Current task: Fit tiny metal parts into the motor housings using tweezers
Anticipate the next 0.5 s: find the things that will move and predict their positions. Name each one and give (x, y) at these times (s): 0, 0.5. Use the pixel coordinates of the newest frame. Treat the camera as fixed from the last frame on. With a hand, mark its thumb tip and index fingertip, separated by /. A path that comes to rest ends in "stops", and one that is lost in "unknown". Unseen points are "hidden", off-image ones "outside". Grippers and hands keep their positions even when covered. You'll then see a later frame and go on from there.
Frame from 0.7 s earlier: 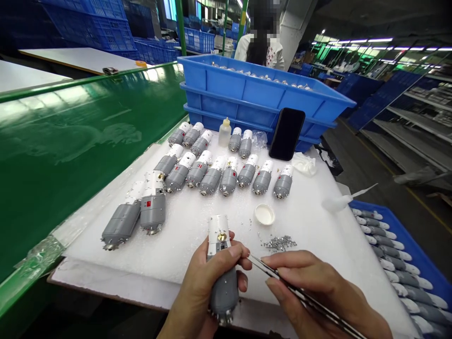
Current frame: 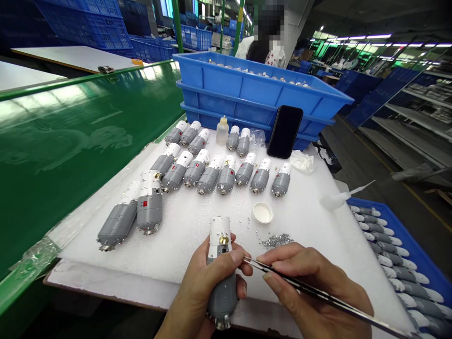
black metal tweezers: (325, 297) (325, 287)

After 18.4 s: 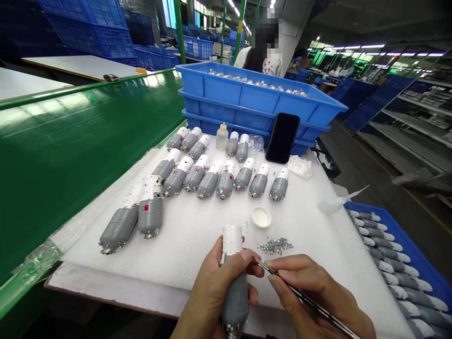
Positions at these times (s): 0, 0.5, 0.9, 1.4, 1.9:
grey and white motor housing: (234, 281) (231, 282) (232, 293) (228, 287) (227, 286)
black metal tweezers: (309, 301) (345, 299) (303, 271) (332, 305) hidden
left hand: (252, 246)/(252, 254) (254, 248)/(255, 247) (255, 281)/(263, 271) (249, 261)/(250, 275) (251, 259)/(249, 254)
right hand: (276, 275)/(279, 287) (282, 276)/(292, 284) (281, 276)/(282, 282) (280, 282)/(289, 290) unknown

